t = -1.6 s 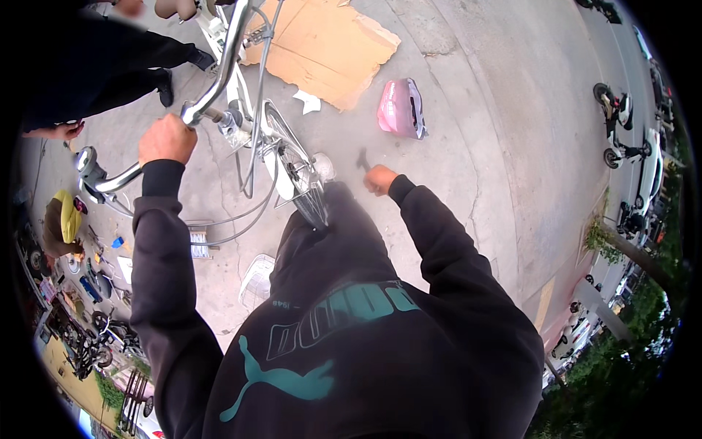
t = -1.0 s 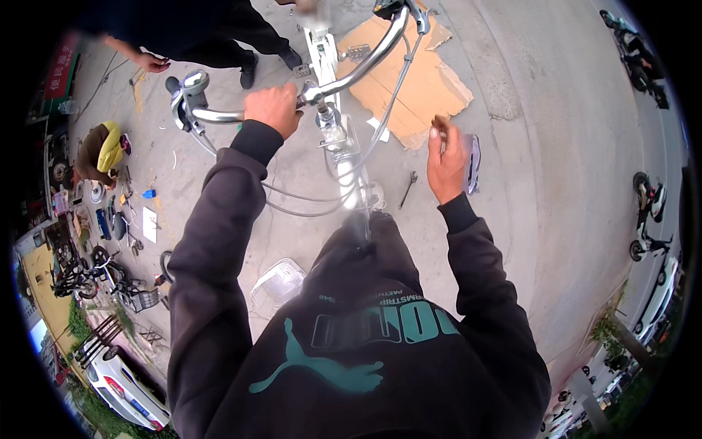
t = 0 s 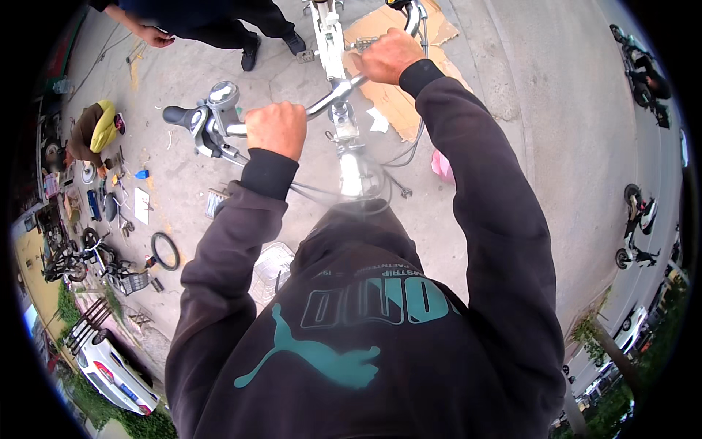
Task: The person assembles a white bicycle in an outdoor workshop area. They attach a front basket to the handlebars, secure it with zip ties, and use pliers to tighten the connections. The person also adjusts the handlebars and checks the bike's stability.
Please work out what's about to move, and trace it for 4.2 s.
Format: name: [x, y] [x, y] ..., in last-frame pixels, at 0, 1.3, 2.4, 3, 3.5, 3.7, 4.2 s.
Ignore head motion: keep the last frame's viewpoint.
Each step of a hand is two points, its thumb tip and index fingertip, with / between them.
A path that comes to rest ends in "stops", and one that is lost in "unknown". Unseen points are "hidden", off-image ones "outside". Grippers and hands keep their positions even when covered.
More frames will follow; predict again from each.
left hand: [286, 115]/[285, 123] [260, 68]/[256, 70] [269, 97]/[267, 104] [263, 83]/[259, 89] [268, 94]/[267, 100] [268, 98]/[267, 105] [277, 101]/[276, 109]
right hand: [353, 57]/[380, 64] [342, 108]/[352, 113] [345, 87]/[365, 95] [337, 96]/[357, 111] [344, 83]/[366, 92] [344, 87]/[366, 98] [350, 87]/[372, 92]

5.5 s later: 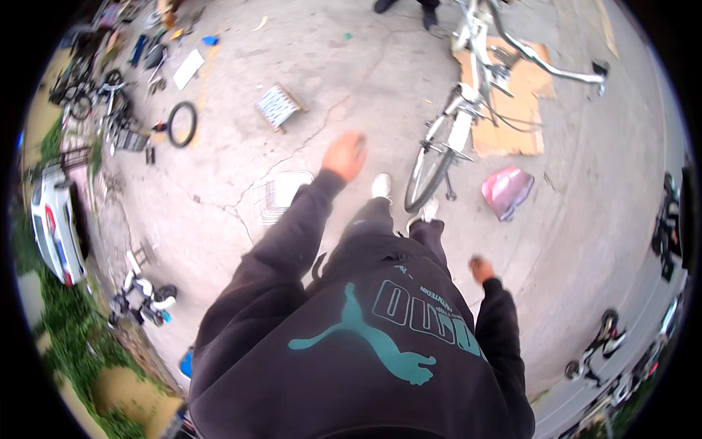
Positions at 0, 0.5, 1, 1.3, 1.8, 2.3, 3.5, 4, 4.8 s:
left hand: [362, 152]/[359, 139] [296, 311]/[295, 314] [290, 228]/[293, 227] [325, 286]/[330, 289] [296, 251]/[301, 253] [232, 117]/[235, 120] [297, 205]/[300, 207] [310, 198]/[310, 201] [306, 170]/[315, 170]
right hand: [467, 263]/[469, 261] [441, 249]/[449, 254] [346, 144]/[354, 144] [332, 123]/[340, 120] [283, 75]/[288, 70] [233, 37]/[241, 41] [324, 78]/[332, 82] [421, 156]/[428, 157] [311, 164]/[314, 161]

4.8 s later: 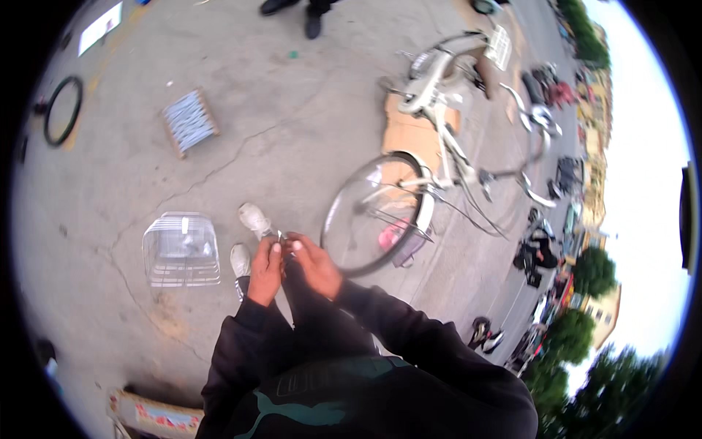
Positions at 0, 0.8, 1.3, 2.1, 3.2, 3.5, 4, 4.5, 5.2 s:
small hex key: [281, 237] hidden hidden [481, 252] [499, 162] [496, 164] [501, 166] [506, 167] [508, 162]
left hand: [277, 246]/[284, 245] [252, 247]/[241, 246] [270, 254]/[258, 248] [504, 166]/[490, 154] [495, 165]/[484, 161] [496, 164]/[486, 162] [499, 165]/[490, 161] [498, 165]/[487, 160] [502, 172]/[504, 158]
right hand: [297, 246]/[290, 236] [374, 310]/[371, 311] [353, 345]/[350, 349] [484, 252]/[478, 251] [503, 159]/[499, 157] [500, 158]/[497, 159] [508, 171]/[502, 160] [508, 163]/[509, 166] [513, 150]/[512, 149]

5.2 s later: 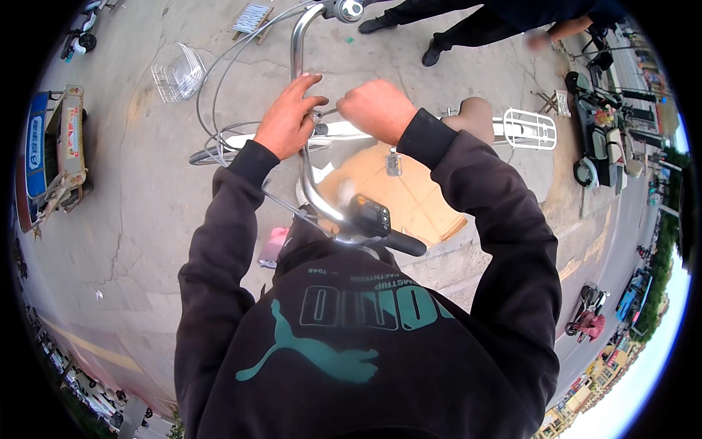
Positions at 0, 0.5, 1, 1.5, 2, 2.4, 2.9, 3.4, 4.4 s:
white bicycle: [335, 131] [331, 134] [344, 132] [339, 138] [343, 131] [330, 134] [345, 143] [342, 130] [337, 136]
small hex key: [328, 112] [330, 110] [333, 108] [330, 109] [337, 105] [332, 103] [327, 99] [322, 96] [342, 110]
left hand: [305, 114]/[323, 100] [318, 119]/[322, 113] [329, 115]/[327, 114] [326, 115]/[322, 114] [328, 114]/[326, 111] [322, 118]/[323, 115] [312, 107]/[315, 103] [322, 113]/[322, 110] [337, 115]/[332, 117]
right hand: [357, 112]/[358, 112] [332, 114]/[337, 112] [339, 103]/[343, 92] [329, 118]/[350, 105] [340, 107]/[353, 88] [344, 114]/[347, 104] [325, 99]/[343, 96] [330, 94]/[345, 103] [342, 103]/[356, 92]

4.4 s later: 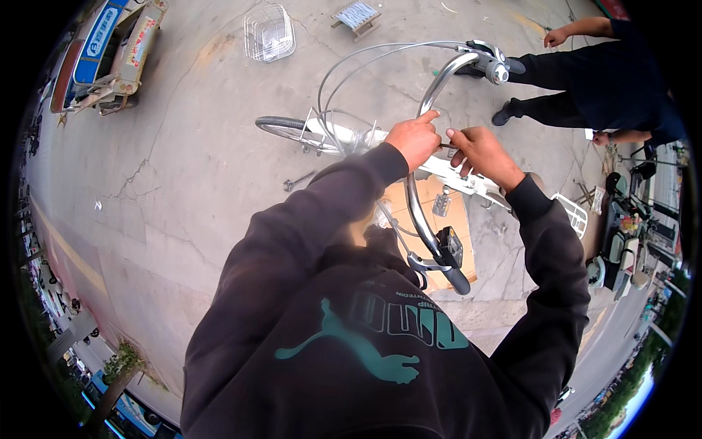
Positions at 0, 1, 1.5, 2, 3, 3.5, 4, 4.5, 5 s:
white bicycle: [430, 165] [432, 162] [455, 170] [447, 170] [458, 181] [450, 168] [442, 170] [448, 180] [454, 180]
small hex key: [446, 146] [438, 142] [480, 105] [427, 141] [418, 140] [419, 141] [415, 142] [433, 139] [422, 136]
left hand: [436, 147]/[430, 146] [427, 142]/[427, 140] [469, 115]/[459, 106] [410, 162]/[394, 140] [428, 196]/[412, 212] stops
right hand: [451, 141]/[462, 136] [444, 143]/[453, 151] [509, 106]/[493, 107] [440, 139]/[438, 137] [429, 144]/[437, 137] [429, 143]/[429, 149] [424, 141]/[411, 156] [441, 141]/[442, 139] [438, 143]/[432, 138]

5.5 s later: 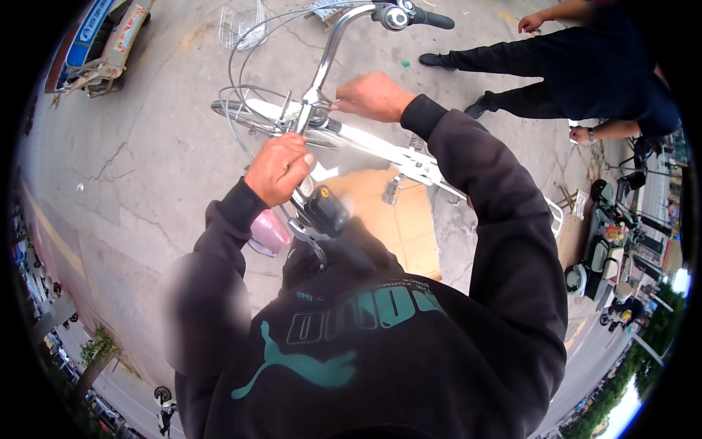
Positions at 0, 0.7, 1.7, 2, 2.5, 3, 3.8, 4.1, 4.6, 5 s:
white bicycle: [335, 127] [315, 112] [308, 128] [311, 129] [320, 127] [317, 128] [304, 115] [296, 114] [296, 116] [279, 134]
small hex key: [329, 104] [341, 104] [337, 103] [345, 93] [336, 101] [334, 103] [345, 105] [344, 108] [341, 107] [346, 102]
left hand: [304, 159]/[291, 173] [303, 160]/[291, 173] [314, 161]/[298, 169] [318, 159]/[300, 167] [314, 160]/[296, 170] [313, 165]/[300, 172] [314, 170]/[301, 176] [315, 165]/[301, 177] [312, 169]/[301, 174] [332, 163]/[320, 174]
right hand: [340, 108]/[350, 101] [340, 111]/[362, 107] [339, 104]/[347, 105] [344, 94]/[348, 91] [346, 107]/[343, 101] [342, 107]/[346, 102] [342, 111]/[364, 105] [342, 111]/[363, 108] [339, 110]/[361, 113] [349, 102]/[369, 104]

